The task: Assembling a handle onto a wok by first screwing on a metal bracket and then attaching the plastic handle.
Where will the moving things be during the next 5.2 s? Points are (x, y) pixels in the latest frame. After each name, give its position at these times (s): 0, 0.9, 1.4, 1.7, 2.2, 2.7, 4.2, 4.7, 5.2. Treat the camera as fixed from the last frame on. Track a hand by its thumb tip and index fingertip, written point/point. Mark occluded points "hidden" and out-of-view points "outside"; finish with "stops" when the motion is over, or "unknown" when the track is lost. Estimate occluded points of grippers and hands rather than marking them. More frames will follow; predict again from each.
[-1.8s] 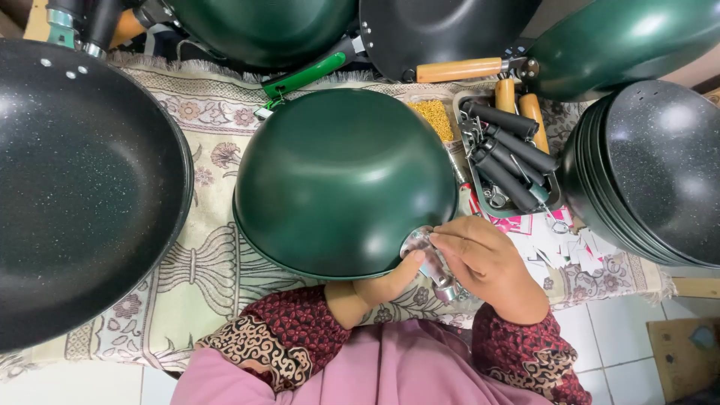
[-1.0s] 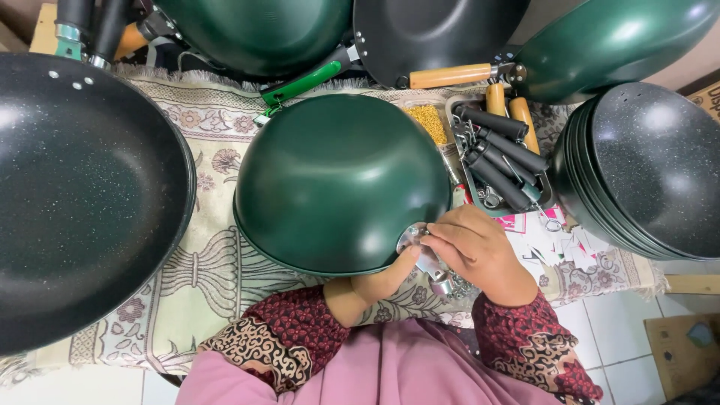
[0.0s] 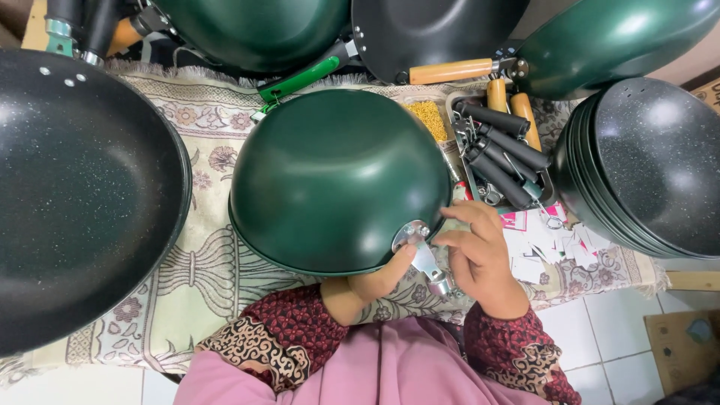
green wok without handle: (340, 182) (337, 182) (336, 182) (337, 182) (337, 181) (346, 180) (378, 183) (401, 190) (409, 175)
metal handle bracket: (421, 252) (422, 254) (420, 254) (419, 254) (420, 254) (419, 253) (424, 248) (441, 256) (451, 252)
left hand: (413, 243)/(413, 220) (419, 242)/(416, 221) (420, 243)/(417, 225) (418, 244)/(413, 222) (422, 235)/(414, 231) (421, 243)/(417, 230) (402, 317)/(410, 311) (413, 261)/(437, 252) (409, 244)/(442, 236)
right hand: (453, 234)/(432, 236) (450, 233)/(425, 222) (448, 232)/(427, 230) (431, 231)/(417, 229) (423, 235)/(422, 228) (425, 235)/(424, 229) (438, 247)/(437, 215) (458, 252)/(457, 227) (542, 284)/(542, 265)

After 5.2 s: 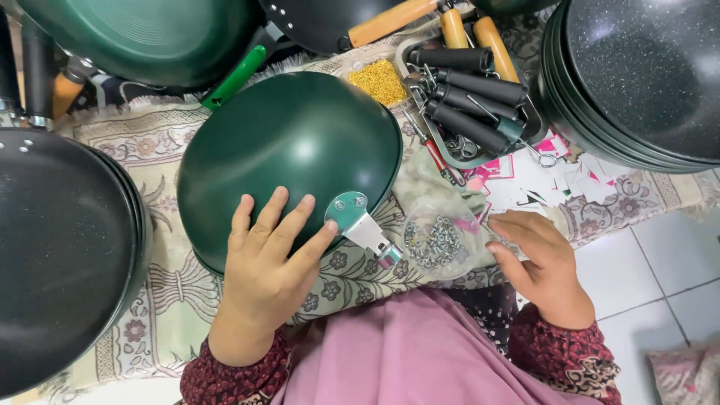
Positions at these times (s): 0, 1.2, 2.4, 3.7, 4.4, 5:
clear round tub of screws and nuts: (439, 240) (439, 240) (479, 242) (521, 210) stops
left hand: (314, 237)/(338, 223) (318, 256)/(335, 230) (315, 257)/(334, 230) (321, 249)/(334, 234) (318, 249)/(336, 243) (306, 249)/(326, 238)
right hand: (490, 244)/(488, 223) (431, 248)/(422, 232) (516, 233)/(514, 214) (419, 246)/(415, 232) (411, 243)/(404, 233) (365, 246)/(363, 219)

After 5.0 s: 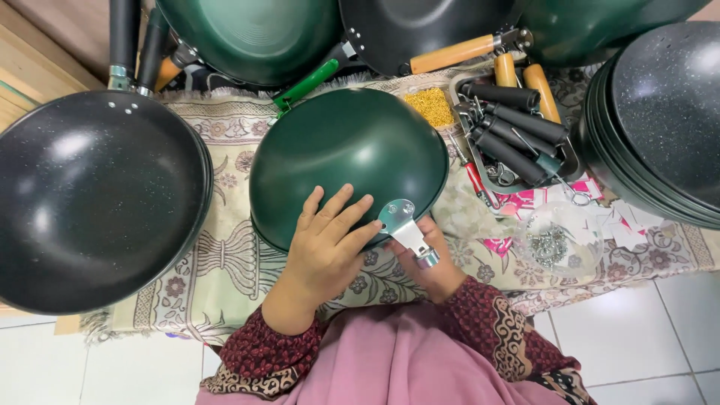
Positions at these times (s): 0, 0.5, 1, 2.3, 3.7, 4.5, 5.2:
metal handle bracket: (407, 231) (409, 235) (408, 236) (411, 238) (428, 226) (421, 229) (421, 226)
left hand: (360, 230)/(381, 222) (360, 234)/(380, 227) (359, 235)/(381, 228) (384, 297)/(386, 294) (414, 240)/(397, 211) (409, 245)/(388, 218) (393, 241)/(388, 214)
right hand: (405, 246)/(406, 223) (383, 231)/(375, 212) (383, 234)/(375, 217) (393, 249)/(395, 228) (437, 261)/(457, 226) (416, 255)/(431, 227) (587, 242)/(587, 227)

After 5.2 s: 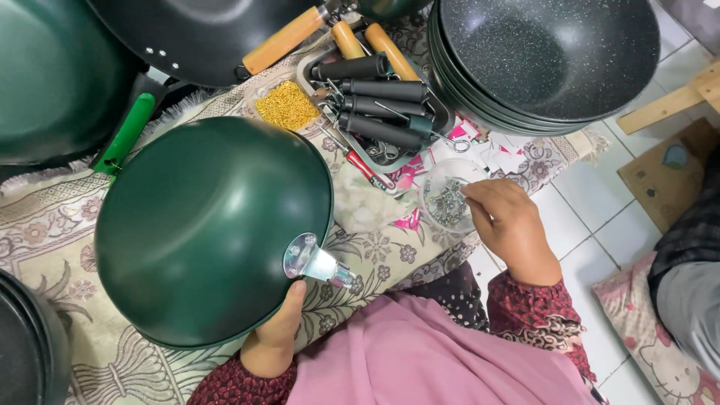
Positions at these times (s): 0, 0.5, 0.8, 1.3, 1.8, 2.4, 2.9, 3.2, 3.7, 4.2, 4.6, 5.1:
green wok without handle: (214, 231) (213, 228) (217, 224) (217, 225) (230, 226) (232, 222) stops
metal handle bracket: (317, 262) (317, 262) (317, 262) (317, 262) (300, 259) (307, 253) (305, 252) (305, 254) (304, 253) (302, 253) (306, 252) (309, 250)
small silver nut: hidden hidden hidden (418, 198) (302, 268) (302, 268) (302, 270) (300, 270) (298, 271) (299, 269) (300, 267) hidden
left hand: (299, 283)/(281, 257) (300, 287)/(280, 257) (298, 292)/(278, 260) (318, 279)/(284, 252) (336, 273)/(297, 249) (334, 274)/(295, 250) (335, 272)/(295, 248) stops
right hand: (471, 203)/(466, 191) (441, 204)/(437, 198) (437, 200)/(439, 198) (416, 201)/(411, 197) (290, 275)/(279, 276) (291, 274)/(284, 276) (288, 277)/(284, 286) (291, 275)/(281, 283) (287, 281)/(276, 284) (283, 285)/(271, 284) (290, 278)/(282, 277) (289, 278)/(283, 272)

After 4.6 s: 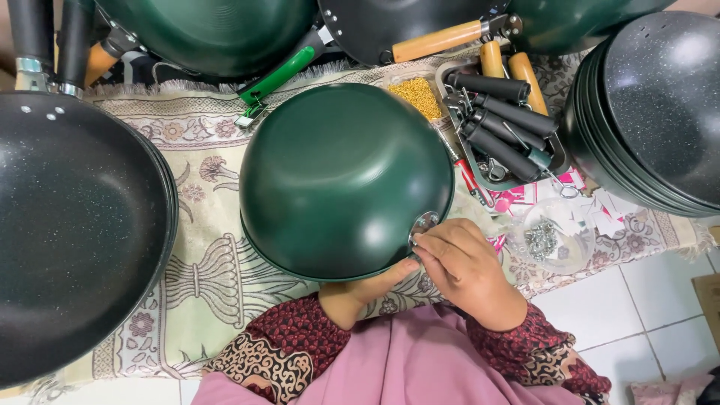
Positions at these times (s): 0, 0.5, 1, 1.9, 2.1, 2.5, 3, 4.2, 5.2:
right hand: (417, 241)/(413, 237) (415, 241)/(414, 234) (437, 240)/(419, 233) (428, 246)/(419, 233) (424, 245)/(421, 234) stops

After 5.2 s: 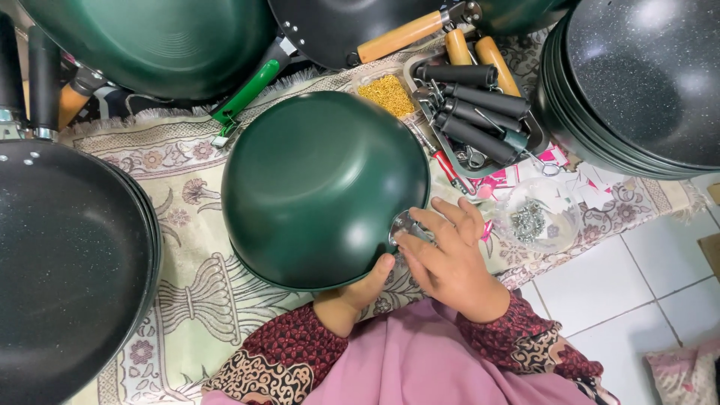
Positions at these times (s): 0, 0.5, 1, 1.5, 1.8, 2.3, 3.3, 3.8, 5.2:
metal handle bracket: (407, 231) (408, 233) (411, 234) (409, 233) (408, 234) (406, 233) (411, 237) (408, 229) (397, 250)
left hand: (400, 254)/(373, 230) (400, 255)/(376, 232) (400, 262)/(376, 231) (400, 258)/(378, 229) (403, 255)/(380, 227) (401, 255)/(381, 229) (401, 256)/(384, 233) (398, 255)/(380, 231) (396, 275)/(377, 246)
right hand: (398, 245)/(397, 237) (396, 245)/(394, 239) (398, 244)/(399, 239) (406, 239)/(408, 230) (409, 223)/(408, 221) (404, 225)/(407, 220) (412, 220)/(417, 218) (405, 237)/(404, 229) (413, 276)/(392, 228)

